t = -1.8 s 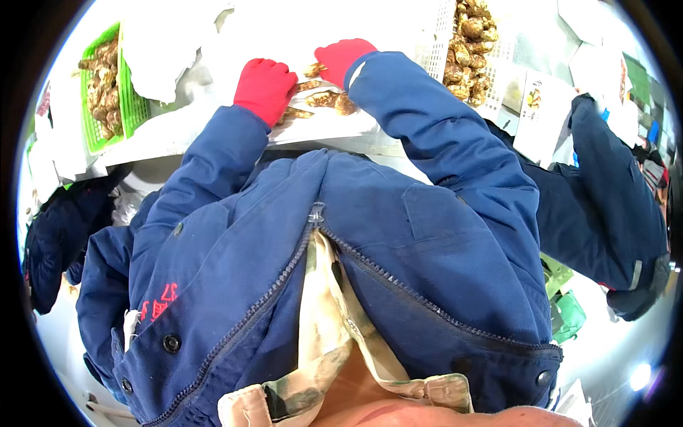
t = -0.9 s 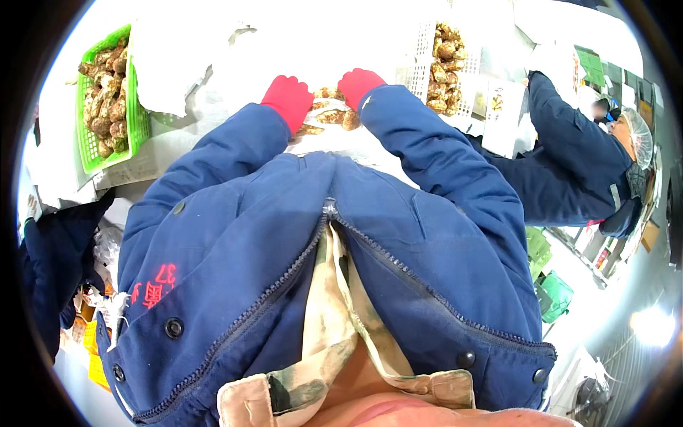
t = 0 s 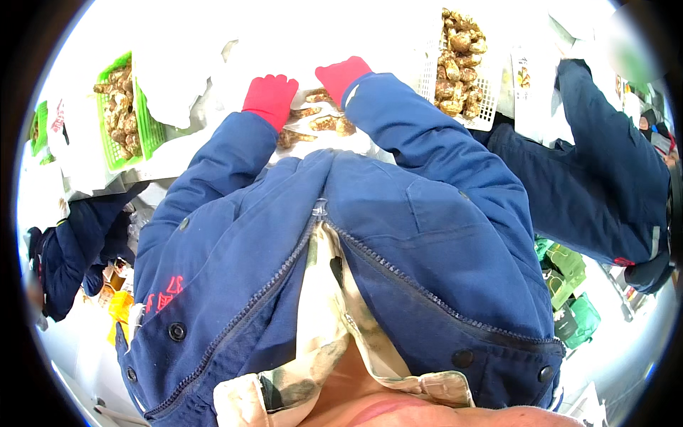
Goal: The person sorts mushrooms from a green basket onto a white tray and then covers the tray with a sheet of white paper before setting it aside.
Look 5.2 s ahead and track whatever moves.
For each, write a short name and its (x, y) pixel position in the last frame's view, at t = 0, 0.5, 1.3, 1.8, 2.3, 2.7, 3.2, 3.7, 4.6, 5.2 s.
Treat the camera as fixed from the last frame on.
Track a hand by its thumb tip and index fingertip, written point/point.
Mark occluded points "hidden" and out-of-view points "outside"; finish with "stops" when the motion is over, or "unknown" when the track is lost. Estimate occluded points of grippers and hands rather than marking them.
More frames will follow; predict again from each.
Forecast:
pale-stemmed matsutake mushroom: hidden hidden hidden (470, 76) (477, 62) (486, 78) hidden hidden hidden hidden
dark-capped matsutake mushroom: hidden hidden hidden hidden hidden hidden hidden (464, 75) (470, 59) (292, 89)
pleated white paper divider: (307, 83) (298, 99) (305, 105) stops
left hand: (284, 96)/(290, 87) (283, 110)/(282, 100) (282, 100)/(291, 80) (282, 99)/(292, 81) (277, 101)/(286, 83) (285, 98)/(294, 82) (284, 99)/(292, 84) (281, 103)/(290, 90) (276, 104)/(286, 84) (279, 91)/(286, 75)
right hand: (330, 85)/(328, 84) (318, 110)/(322, 106) (475, 110)/(477, 97) (469, 86)/(479, 83) (478, 67)/(485, 60) (484, 82)/(496, 79) (444, 37)/(464, 33) (459, 90)/(471, 75) (470, 61)/(469, 46) (300, 83)/(302, 82)

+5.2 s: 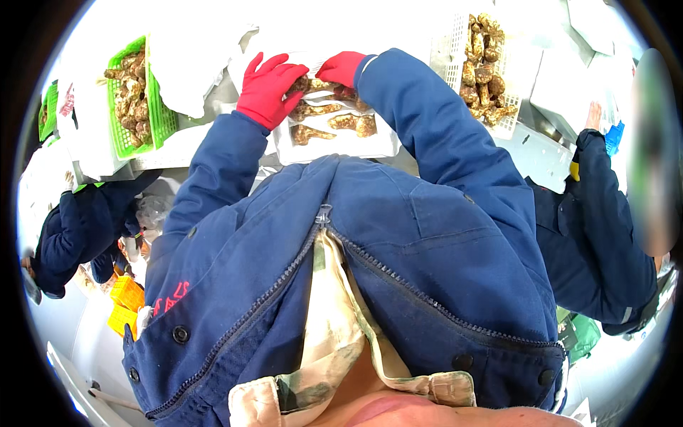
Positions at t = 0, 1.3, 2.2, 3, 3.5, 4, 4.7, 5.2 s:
large golden matsutake mushroom: hidden hidden hidden (495, 25) (515, 33) (344, 54) (341, 66) (350, 57)
pleated white paper divider: (320, 96) (322, 65) (322, 71) (331, 94) (331, 94) (332, 74) (333, 79) (325, 53)
left hand: (296, 86)/(304, 70) (305, 65)/(305, 54) (305, 90)/(309, 73) (302, 80)/(308, 63) (301, 78)/(306, 63) (313, 81)/(312, 74) (317, 84)/(316, 78) (307, 57)/(310, 49)
right hand: (318, 78)/(319, 78) (346, 59)/(342, 55) (343, 78)/(342, 74) (474, 31)/(495, 21) (489, 50)/(498, 27) (343, 70)/(342, 48) (357, 72)/(352, 62) (340, 45)/(341, 44)

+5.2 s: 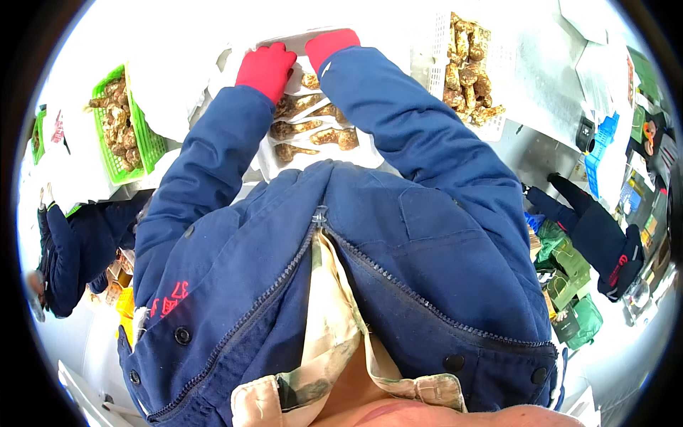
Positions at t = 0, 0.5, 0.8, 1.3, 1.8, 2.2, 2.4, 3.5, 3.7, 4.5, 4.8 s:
white paper sheet: hidden hidden hidden hidden hidden outside outside (374, 25) outside outside (302, 38)
pleated white paper divider: (302, 66) (298, 87) (303, 88) (294, 93) (305, 84) (310, 110) stops
left hand: (286, 71)/(288, 62) (277, 96)/(284, 77) (282, 96)/(284, 77) (299, 106)/(288, 72) (300, 95)/(295, 64) (295, 92)/(299, 67) (284, 98)/(289, 74) (281, 100)/(287, 78) (289, 95)/(294, 74) (241, 49)/(282, 29) (264, 65)/(272, 54)
right hand: (318, 56)/(319, 54) (322, 83)/(326, 75) (333, 85)/(332, 72) (306, 94)/(309, 70) (316, 96)/(314, 67) outside outside (394, 36)/(396, 22) outside outside (285, 78)/(284, 62)

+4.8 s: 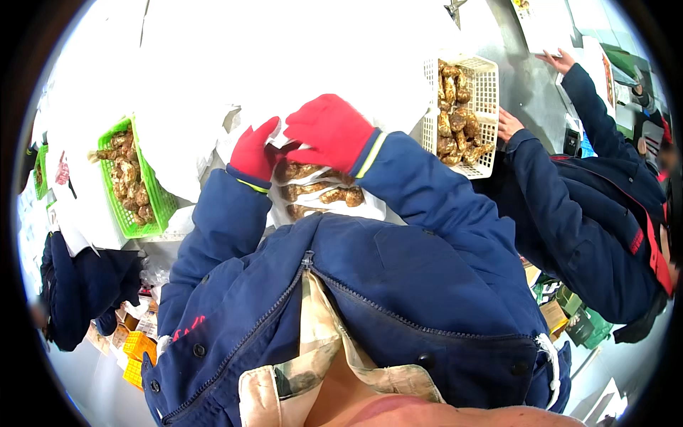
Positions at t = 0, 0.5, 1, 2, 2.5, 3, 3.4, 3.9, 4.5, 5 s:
small matsutake mushroom: hidden hidden hidden hidden hidden (463, 122) (460, 121) (490, 123) (499, 136) (286, 129)
white paper sheet: (304, 101) (311, 115) (296, 113) (296, 88) (399, 115) (399, 115) (399, 115) (399, 115) (399, 115) hidden
left hand: (269, 127)/(274, 115) (276, 152)/(277, 134) (261, 137)/(259, 118) (248, 99)/(248, 90) (98, 137)/(100, 128) (211, 121)/(215, 114) (225, 113)/(214, 107) (224, 113)/(212, 107) (233, 106)/(223, 100) (206, 138)/(205, 130)
right hand: (295, 146)/(292, 131) (355, 127)/(375, 77) (346, 106)/(342, 76) (348, 74)/(346, 61) (493, 116)/(495, 114) (479, 116)/(482, 111) (453, 128)/(462, 109) (501, 137)/(497, 115) (502, 132)/(497, 116) (292, 132)/(282, 112)

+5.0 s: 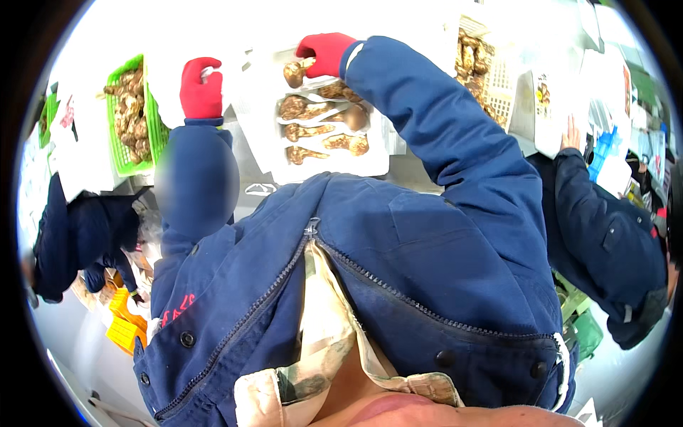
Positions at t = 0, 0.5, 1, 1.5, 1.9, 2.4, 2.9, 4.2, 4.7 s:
small matsutake mushroom: (298, 70) (288, 84) (298, 80) stops
folded white paper strip: hidden hidden hidden outside outside outside (313, 2) (321, 11) (316, 56)
left hand: (215, 72)/(216, 63) (282, 73)/(276, 65) (265, 72)/(259, 62) outside outside unknown
right hand: (303, 75)/(296, 56) (292, 82)/(295, 68) (316, 66)/(321, 41) (313, 4)/outside outside outside outside (366, 13)/(369, 4) (347, 66)/(346, 65)

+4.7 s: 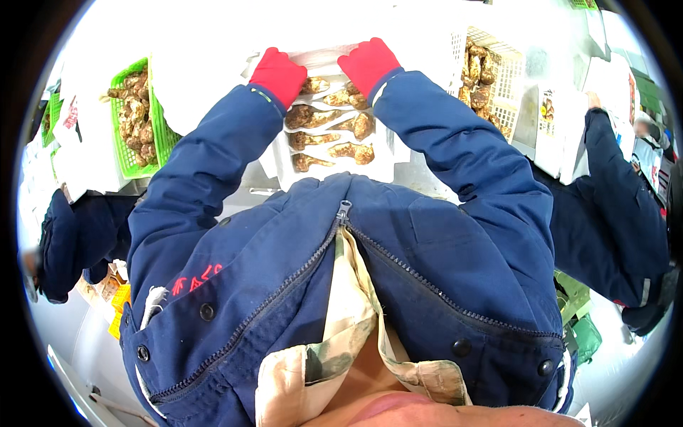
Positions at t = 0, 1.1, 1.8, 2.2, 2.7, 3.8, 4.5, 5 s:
long matsutake mushroom: hidden (473, 113) (496, 124) (447, 75) (341, 56) (338, 77) (351, 76) (351, 76)
left hand: (290, 80)/(291, 80) (301, 89)/(305, 72) (287, 74)/(305, 55) (264, 76)/(269, 56) (303, 67)/(313, 48) (316, 86)/(315, 76) (286, 53)/(288, 40) (285, 72)/(291, 65)
right hand: (353, 73)/(352, 72) (481, 112)/(489, 107) (501, 133)/(515, 111) (445, 87)/(456, 54) (344, 65)/(357, 43) (369, 73)/(364, 68) (371, 39)/(373, 41) (370, 58)/(373, 58)

